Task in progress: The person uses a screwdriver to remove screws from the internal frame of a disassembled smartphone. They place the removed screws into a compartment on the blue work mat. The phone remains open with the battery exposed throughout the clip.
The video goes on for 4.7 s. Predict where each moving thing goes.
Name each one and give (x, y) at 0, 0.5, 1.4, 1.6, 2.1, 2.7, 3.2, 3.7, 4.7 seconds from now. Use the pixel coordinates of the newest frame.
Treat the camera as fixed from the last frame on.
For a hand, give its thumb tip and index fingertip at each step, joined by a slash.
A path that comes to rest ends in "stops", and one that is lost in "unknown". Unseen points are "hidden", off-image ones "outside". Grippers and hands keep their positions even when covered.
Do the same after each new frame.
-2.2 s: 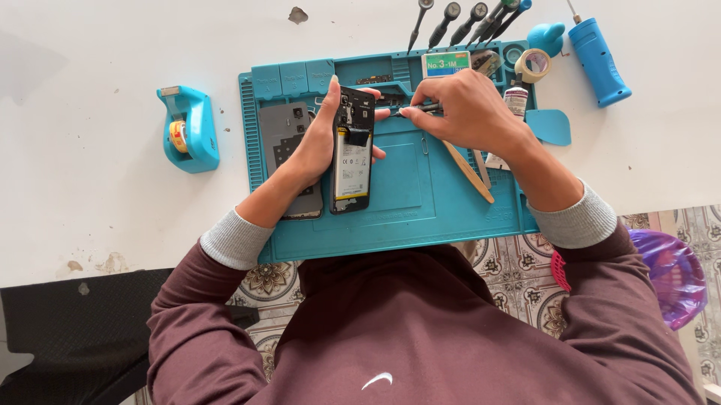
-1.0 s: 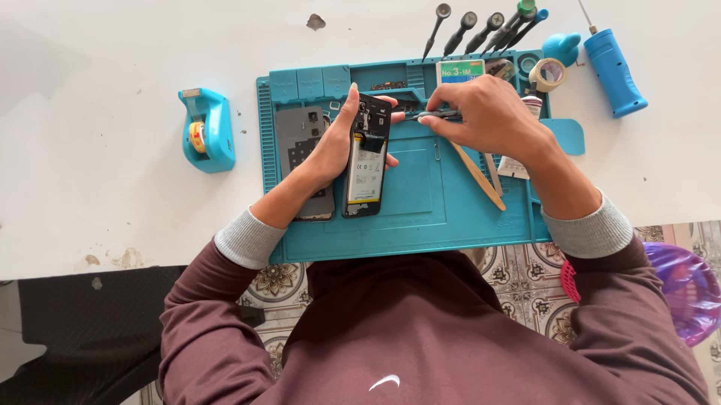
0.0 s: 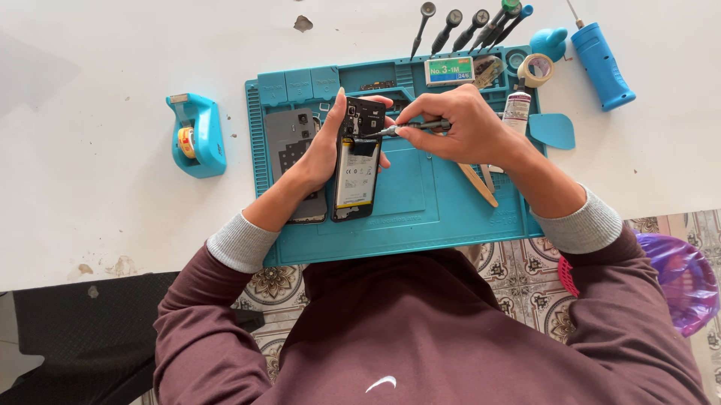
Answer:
gray precision screwdriver: (415, 127) (415, 133) (415, 138) (409, 130) (402, 128) (406, 123) (430, 115) (439, 120) (444, 114)
left hand: (338, 95)/(389, 103) (357, 151)/(388, 102) (362, 150)/(388, 103) (358, 146)/(383, 101) (353, 144)/(378, 102) (353, 142)/(380, 102) (352, 145)/(383, 103) (353, 151)/(385, 106) (359, 150)/(389, 108)
right hand: (404, 134)/(400, 124) (399, 137)/(408, 129) (402, 149)/(396, 129) (397, 145)/(397, 105) (393, 142)/(401, 87) (396, 139)/(403, 95) (418, 129)/(430, 116) (420, 126)/(446, 126) (429, 116)/(456, 117)

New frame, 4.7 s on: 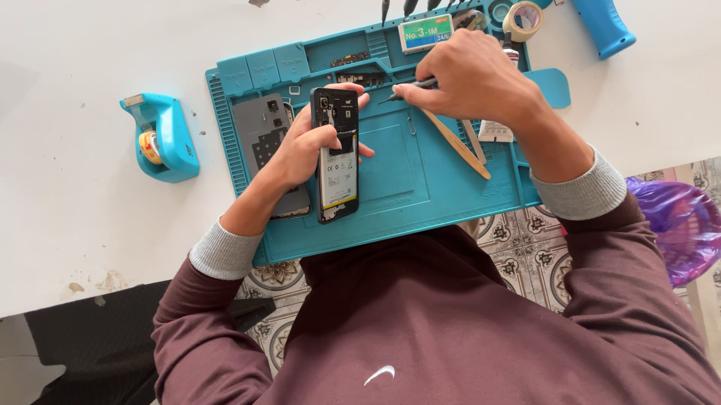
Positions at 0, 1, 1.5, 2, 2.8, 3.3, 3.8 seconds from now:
gray precision screwdriver: (421, 85) (402, 102) (396, 111) (392, 104) (394, 102) (408, 90) (419, 86)
left hand: (331, 138)/(359, 86) (327, 146)/(357, 84) (327, 142)/(358, 85) (323, 138)/(353, 80) (322, 133)/(350, 77) (322, 135)/(342, 69) (325, 136)/(351, 75)
right hand: (405, 90)/(435, 88) (389, 114)/(425, 105) (387, 132)/(382, 91) (386, 125)/(389, 36) (383, 117)/(389, 91) (394, 101)/(409, 89) (401, 101)/(417, 87)

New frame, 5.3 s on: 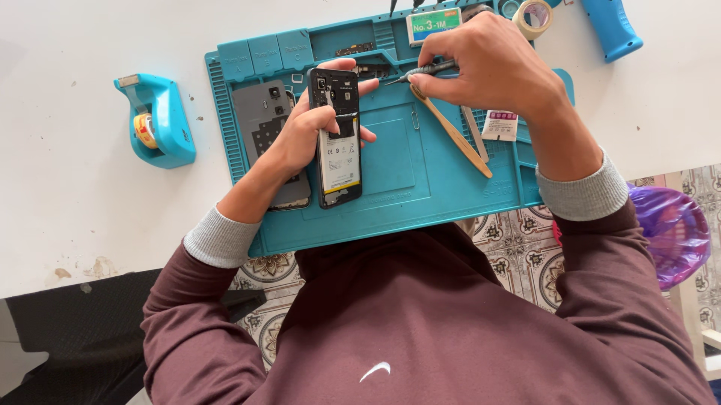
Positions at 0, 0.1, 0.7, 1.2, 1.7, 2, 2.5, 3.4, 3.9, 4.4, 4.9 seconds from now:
gray precision screwdriver: (431, 69) (430, 69) (405, 89) (398, 98) (415, 71) (410, 69) (423, 71) (402, 78) (409, 83) (409, 81) (400, 87)
left hand: (327, 127)/(351, 61) (327, 129)/(348, 60) (326, 148)/(373, 69) (341, 152)/(372, 64) (342, 129)/(379, 66) (312, 63)/(377, 65) (302, 60)/(379, 67) (323, 74)/(379, 89) (325, 79)/(377, 75) (326, 80)/(378, 78) (326, 79)/(378, 112)
right hand: (416, 82)/(427, 64) (415, 81)/(427, 63) (402, 103)/(401, 83) (389, 111)/(388, 90) (399, 71)/(408, 68) (396, 69)/(407, 64) (405, 71)/(418, 67) (386, 88)/(390, 65) (390, 89)/(397, 76) (390, 88)/(397, 76) (385, 98)/(388, 75)

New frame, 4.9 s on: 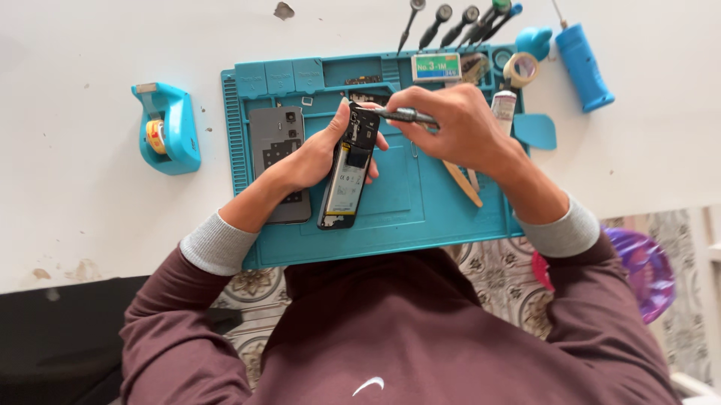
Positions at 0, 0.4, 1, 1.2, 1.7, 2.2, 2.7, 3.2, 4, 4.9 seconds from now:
gray precision screwdriver: (406, 115) (401, 111) (401, 110) (410, 108) (408, 111) (407, 114) (419, 107) (423, 119) (410, 122) (399, 133)
left hand: (339, 102)/(382, 137) (332, 103)/(378, 137) (333, 103)/(379, 120) (332, 105)/(379, 112) (334, 105)/(382, 132) (334, 105)/(384, 141) (332, 106)/(373, 107) (336, 110)/(374, 103) (336, 107)/(380, 107) (327, 107)/(383, 105)
right hand: (391, 124)/(396, 104) (389, 123)/(401, 72) (390, 128)/(399, 78) (398, 111)/(406, 104) (394, 116)/(398, 108) (392, 118)/(398, 110) (406, 112)/(413, 104) (408, 123)/(422, 117) (400, 126)/(400, 117) (385, 149)/(383, 132)

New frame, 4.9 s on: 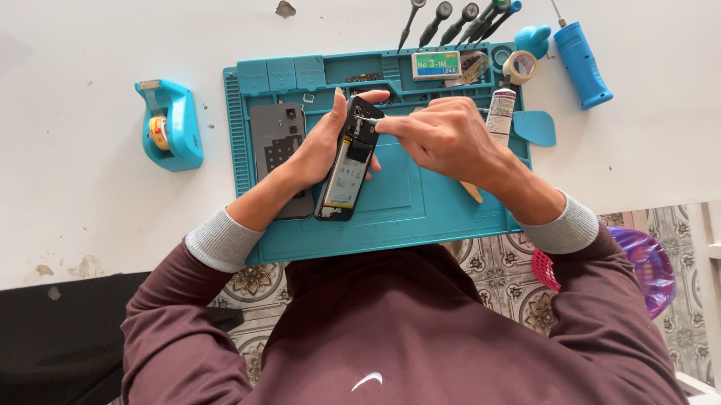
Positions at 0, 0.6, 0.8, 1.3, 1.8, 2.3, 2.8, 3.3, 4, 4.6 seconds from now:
gray precision screwdriver: (403, 120) (402, 117) (402, 114) (402, 117) (405, 113) (404, 115) (408, 110) (403, 107) (428, 109) (430, 112)
left hand: (333, 95)/(387, 96) (336, 91)/(387, 94) (340, 88)/(387, 91) (342, 89)/(387, 91) (345, 90)/(387, 95) (344, 91)/(385, 95) (347, 90)/(387, 95) (336, 88)/(380, 100) (337, 90)/(379, 102) (343, 93)/(384, 104)
right hand: (390, 136)/(387, 119) (386, 126)/(398, 113) (388, 124)/(397, 108) (388, 127)/(385, 108) (387, 122)/(396, 107) (387, 130)/(391, 88) (391, 128)/(415, 63) (388, 130)/(406, 73) (412, 115)/(428, 108) (413, 118)/(430, 112)

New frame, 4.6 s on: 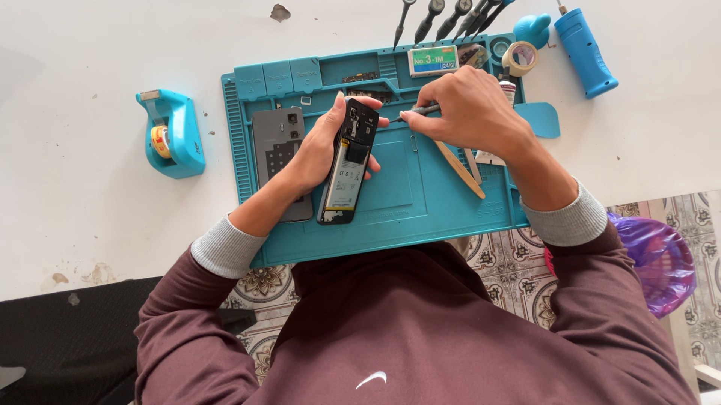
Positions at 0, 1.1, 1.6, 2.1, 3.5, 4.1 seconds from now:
gray precision screwdriver: (426, 110) (427, 104) (421, 103) (424, 99) (414, 88) (392, 114)
left hand: (336, 97)/(379, 105) (341, 97)/(382, 105) (337, 96)/(376, 105) (336, 97)/(375, 105) (330, 94)/(375, 103) (315, 88)/(377, 100)
right hand: (409, 118)/(427, 110) (403, 108)/(429, 110) (398, 114)/(419, 101) (402, 108)/(425, 96) (399, 92)/(416, 83) (382, 122)/(391, 104)

